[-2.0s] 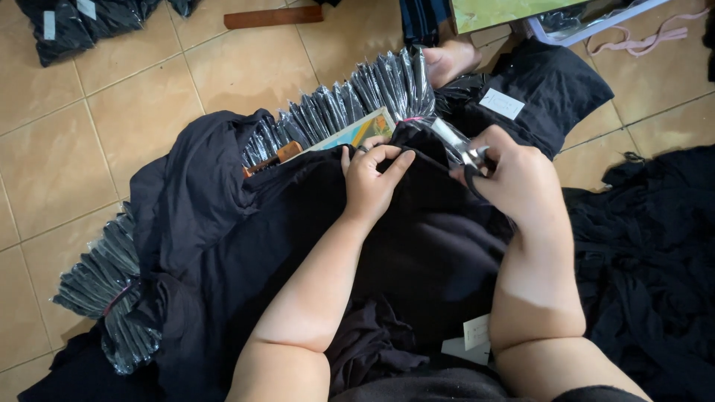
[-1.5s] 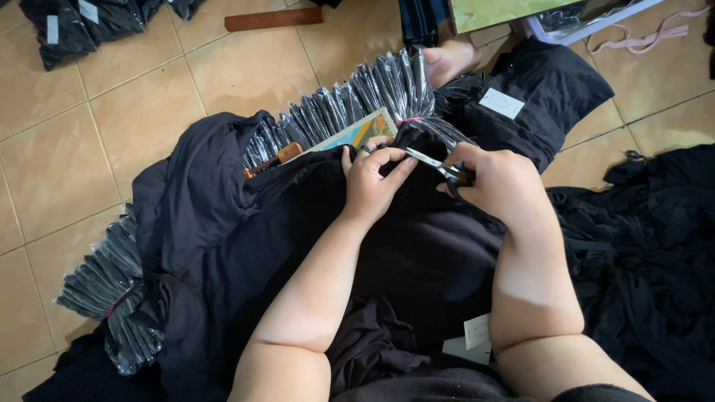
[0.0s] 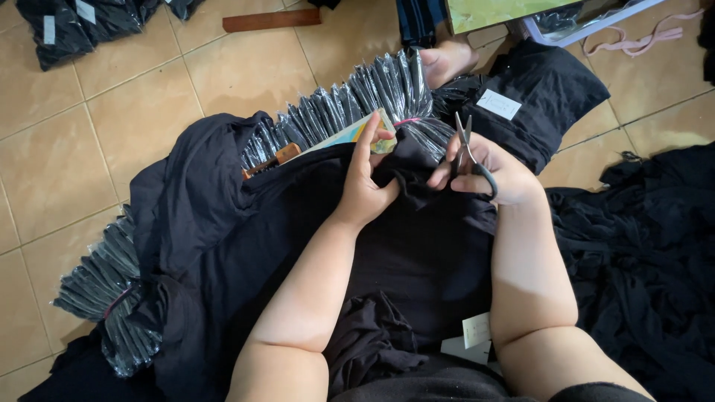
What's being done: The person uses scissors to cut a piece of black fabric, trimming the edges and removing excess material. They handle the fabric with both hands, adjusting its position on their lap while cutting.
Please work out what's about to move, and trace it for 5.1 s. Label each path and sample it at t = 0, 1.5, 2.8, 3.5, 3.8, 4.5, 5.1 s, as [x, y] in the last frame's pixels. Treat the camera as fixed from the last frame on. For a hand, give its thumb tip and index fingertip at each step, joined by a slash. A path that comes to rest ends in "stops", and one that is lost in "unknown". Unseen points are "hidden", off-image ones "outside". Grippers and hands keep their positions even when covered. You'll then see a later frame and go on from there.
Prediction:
black-handled scissors: [465, 151] [471, 135] [461, 123] [578, 189] [552, 316] [570, 318] [538, 340]
black fabric garment with tags: [296, 240] [296, 241] [299, 237] [310, 250] [311, 248] [312, 287] [305, 279]
left hand: [400, 172]/[371, 112] [411, 184]/[398, 205] [414, 189]/[425, 135] [421, 203]/[442, 184] [453, 264]/[473, 250] [477, 337]/[453, 263] [462, 336]/[464, 273]
right hand: [454, 188]/[452, 157] [445, 156]/[455, 130] [452, 129]/[448, 117] [555, 177]/[561, 183] [533, 319]/[532, 304] [564, 322]/[546, 304] [512, 357]/[518, 334]

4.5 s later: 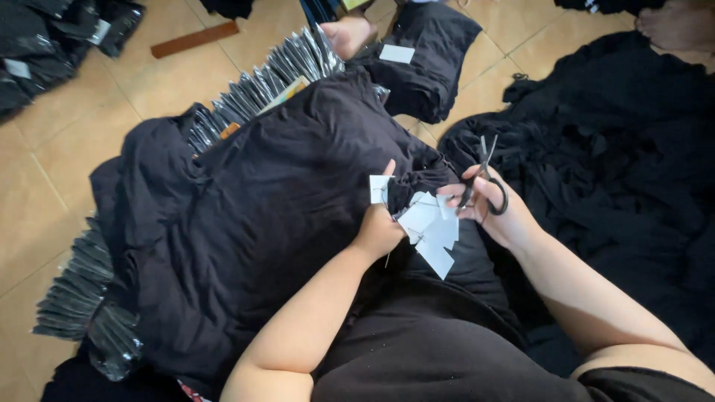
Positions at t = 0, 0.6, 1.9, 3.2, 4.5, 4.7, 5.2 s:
black-handled scissors: [485, 172] [476, 215] [482, 203] [482, 214] stops
left hand: [420, 215]/[386, 160] [409, 221]/[399, 168] [411, 193]/[409, 195] [397, 190]/[415, 170] [430, 224]/[435, 212] [427, 219]/[437, 215] [424, 211]/[427, 212]
right hand: [480, 174]/[467, 170] [459, 237]/[461, 218] [470, 227]/[479, 201] [462, 239]/[465, 211] [453, 234]/[459, 209] stops

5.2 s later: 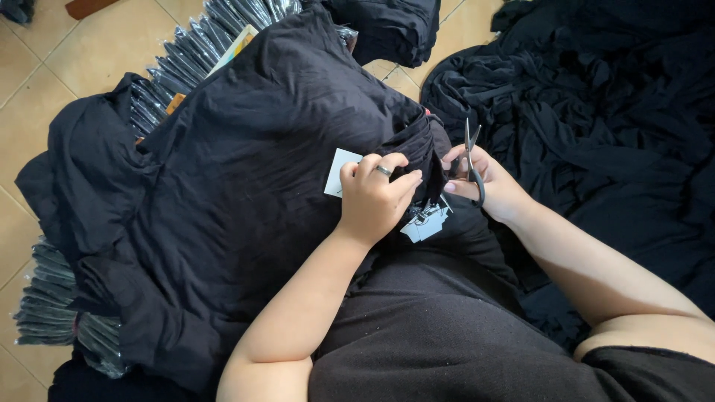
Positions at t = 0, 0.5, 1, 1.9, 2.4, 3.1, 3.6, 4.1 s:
black-handled scissors: [469, 162] [459, 172] [444, 179] [462, 160] [463, 156] [445, 177] [437, 200] [434, 201]
left hand: [414, 174]/[418, 174] [408, 170]/[402, 168] [410, 168]/[403, 169] [430, 186]/[422, 164] [411, 180]/[409, 154] [409, 189]/[417, 172] [402, 178]/[402, 172] [406, 186]/[404, 174]
right hand: [450, 188]/[452, 163] [472, 190]/[464, 159] [468, 190]/[450, 172] [440, 188]/[443, 163] [439, 176]/[447, 156] [427, 177]/[438, 155] [420, 201]/[426, 199] [423, 206]/[419, 205]

